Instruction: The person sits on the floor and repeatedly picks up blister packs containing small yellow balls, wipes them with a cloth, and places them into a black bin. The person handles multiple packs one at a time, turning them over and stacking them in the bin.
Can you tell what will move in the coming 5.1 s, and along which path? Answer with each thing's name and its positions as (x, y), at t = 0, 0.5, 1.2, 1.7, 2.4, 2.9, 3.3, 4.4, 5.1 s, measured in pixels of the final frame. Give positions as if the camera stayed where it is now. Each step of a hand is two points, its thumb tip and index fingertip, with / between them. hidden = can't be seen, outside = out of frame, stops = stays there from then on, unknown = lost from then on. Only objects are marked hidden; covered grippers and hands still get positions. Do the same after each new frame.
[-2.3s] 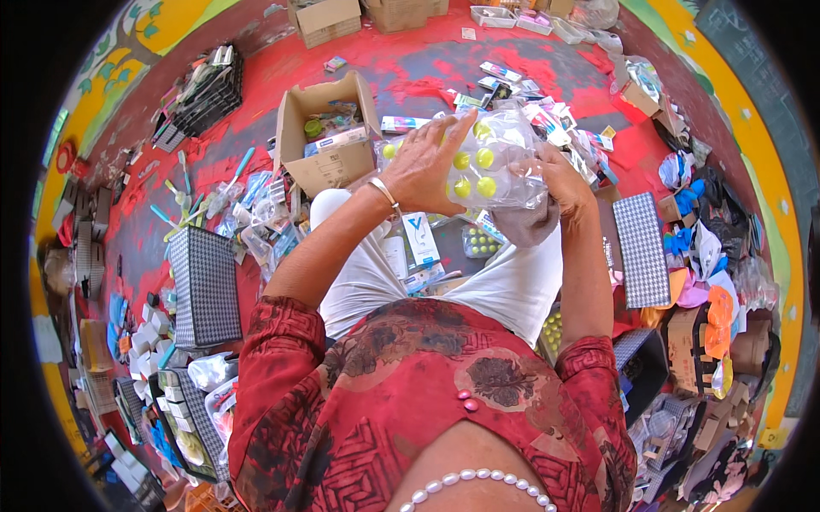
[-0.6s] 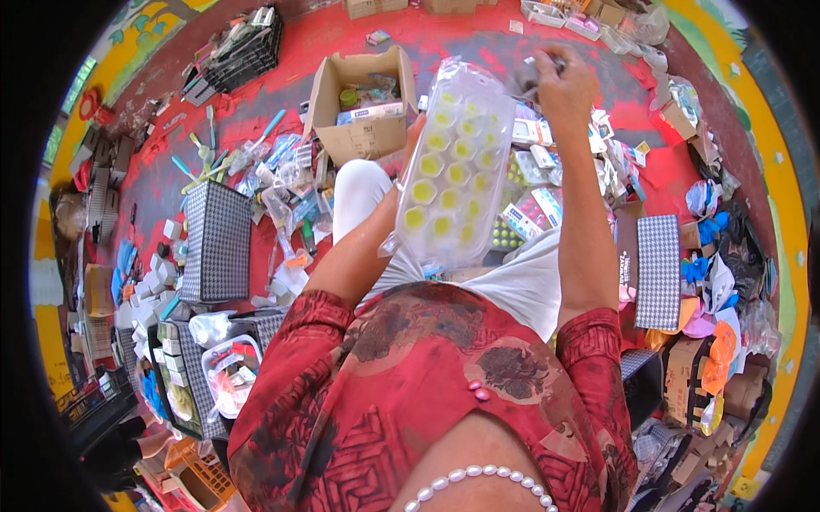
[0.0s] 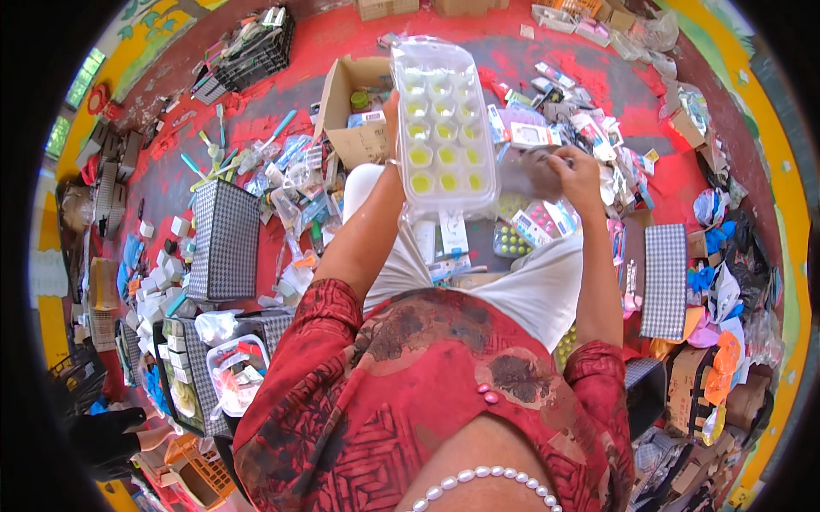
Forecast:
clear blister pack of yellow balls: (443, 131) (465, 157) (425, 113) (430, 97) (413, 100) (450, 88) (478, 61) (583, 392) (660, 349)
grey-brown cloth: (528, 173) (506, 78) (476, 153) (456, 201) (509, 116) (541, 150) (509, 171) hidden hidden
left hand: (388, 91)/(438, 81) (428, 107)/(478, 104) (397, 79)/(425, 81) (433, 99)/(437, 87) (435, 108)/(436, 95) (461, 83)/(467, 78) (498, 69)/(504, 67) (527, 113)/(539, 114) (625, 250)/(628, 253)
right hand: (549, 156)/(550, 155) (521, 61)/(530, 57) (459, 148)/(469, 117) (503, 121)/(497, 128) (512, 115)/(516, 119) (577, 136)/(569, 125) (571, 97)/(563, 92) (594, 427)/(588, 422) (652, 405)/(654, 387)

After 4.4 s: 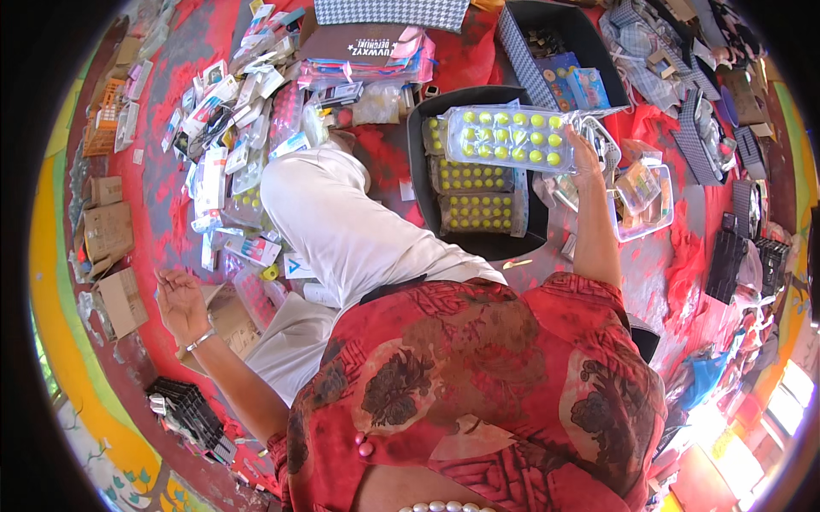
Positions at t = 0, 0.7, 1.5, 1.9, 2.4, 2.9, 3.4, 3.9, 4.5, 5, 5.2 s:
clear blister pack of yellow balls: (512, 137) (455, 32) (476, 174) (476, 174) (476, 174) (476, 174) hidden hidden hidden hidden hidden
grey-brown cloth: hidden hidden hidden (500, 241) (526, 135) (352, 46) (236, 123) (239, 169) stops
left hand: (160, 287)/(158, 269) (238, 187)/(245, 173) (225, 235)/(230, 221) (226, 241)/(230, 227) (192, 310)/(191, 300) (205, 346)/(207, 341) (241, 282)/(243, 277) (293, 230)/(294, 224) (310, 204)/(310, 204) (322, 281)/(319, 277) (330, 288)/(333, 279)
right hand: (569, 127)/(560, 129) (551, 53)/(524, 41) (524, 162)/(535, 166) (497, 215)/(504, 216) (526, 80)/(521, 81) outside (255, 57)/(240, 56) (366, 90)/(371, 98) (358, 128)/(355, 128) (383, 170)/(387, 165) (412, 185)/(412, 181)

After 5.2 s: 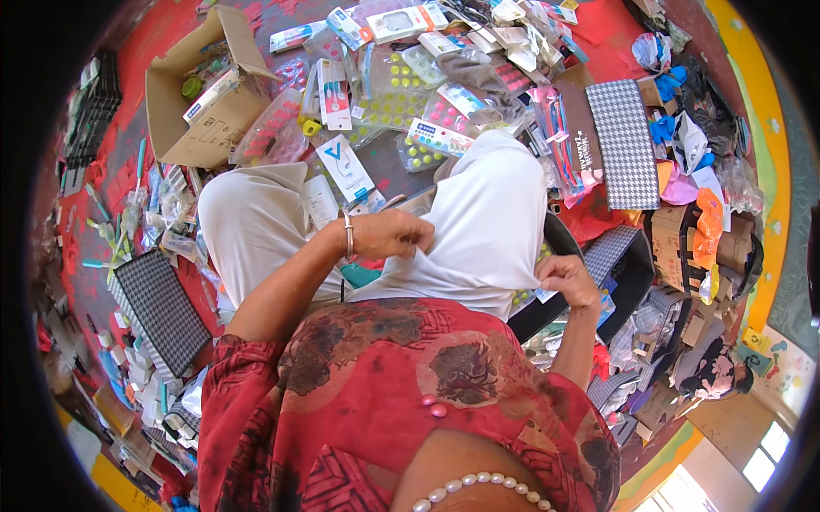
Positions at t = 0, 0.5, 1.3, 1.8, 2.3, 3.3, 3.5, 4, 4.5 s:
grey-brown cloth: (474, 73) (474, 73) hidden hidden hidden (510, 65) (455, 9) (334, 61) (539, 52)
left hand: (410, 251)/(421, 249) (203, 168)/(208, 150) (244, 177)/(244, 182) (233, 245)/(235, 240) (235, 109)/(242, 88) (299, 42)/(303, 45) (331, 26)/(350, 39) (339, 40)/(363, 41) (371, 82)/(363, 76)
right hand: (545, 283)/(544, 278) (360, 97)/(359, 99) (293, 146)/(292, 148) (317, 219)/(315, 217) (431, 46)/(425, 50) (519, 34)/(517, 35) outside (331, 75)/(330, 23) (557, 23)/(551, 18)

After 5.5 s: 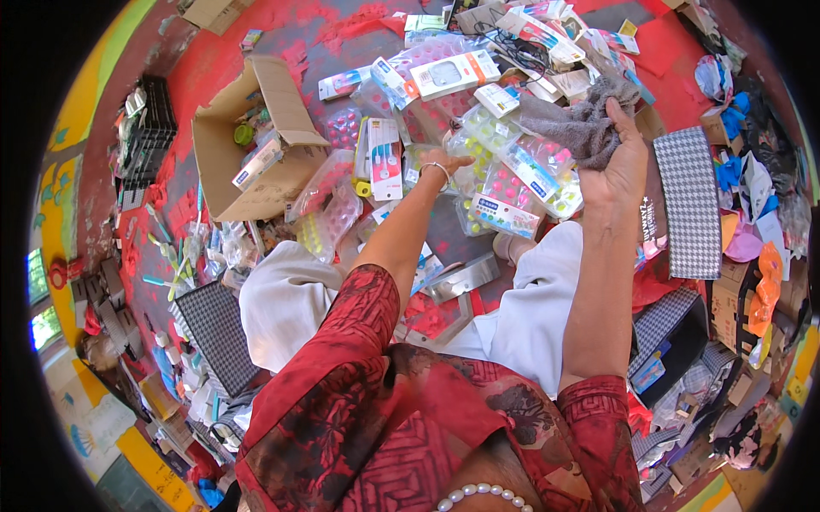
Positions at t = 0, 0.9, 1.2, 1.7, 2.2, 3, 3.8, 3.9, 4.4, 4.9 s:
grey-brown cloth: (583, 122) (578, 108) (543, 104) (567, 106) (535, 124) (482, 158) (407, 105) (502, 59) (453, 69) (570, 49)
yellow-ball blister pack with blue-white header: (459, 156) (405, 165) (374, 167) (369, 158) (375, 118) (318, 123) (416, 192) (416, 202) (424, 236) (409, 214)
left hand: (471, 165)/(443, 158) (381, 151)/(379, 152) (301, 159)/(314, 141) (289, 153)/(308, 138) (239, 124)/(293, 106) (224, 128)/(261, 80) (343, 111)/(392, 99) (362, 114)/(404, 110) (403, 147)/(428, 144) (358, 119)/(395, 109)
right hand: (607, 102)/(606, 94) (603, 87)/(601, 77) (535, 88)/(538, 79) (560, 85)/(553, 82) (527, 97)/(500, 80) (462, 117)/(454, 97) (434, 100)/(416, 84) (519, 57)/(513, 43) (458, 68)/(453, 57) (555, 34)/(555, 24)

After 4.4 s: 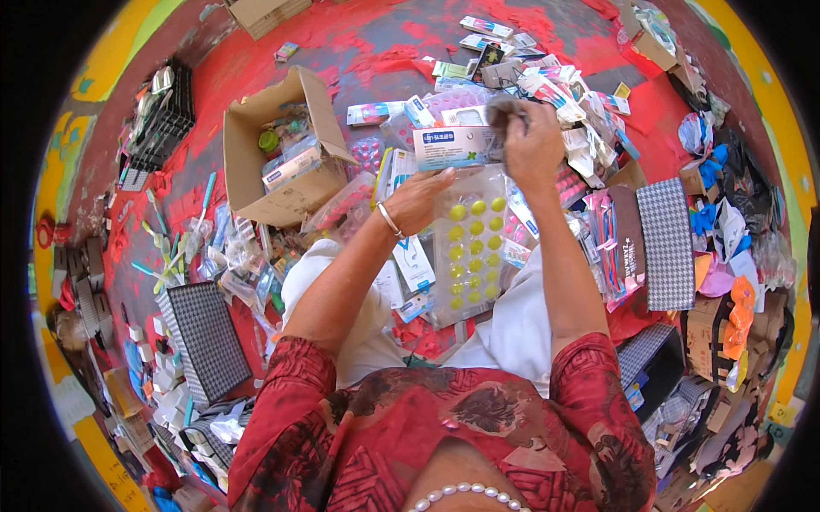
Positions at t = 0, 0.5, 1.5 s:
grey-brown cloth: (505, 116) (586, 114) (451, 175)
yellow-ball blister pack with blue-white header: (470, 241) (462, 221) (406, 166)
left hand: (452, 171)/(468, 173) (420, 141)/(447, 140) (327, 117)/(359, 103)
right hand: (509, 117)/(505, 107) (578, 102)/(578, 94) (487, 207)/(484, 199)

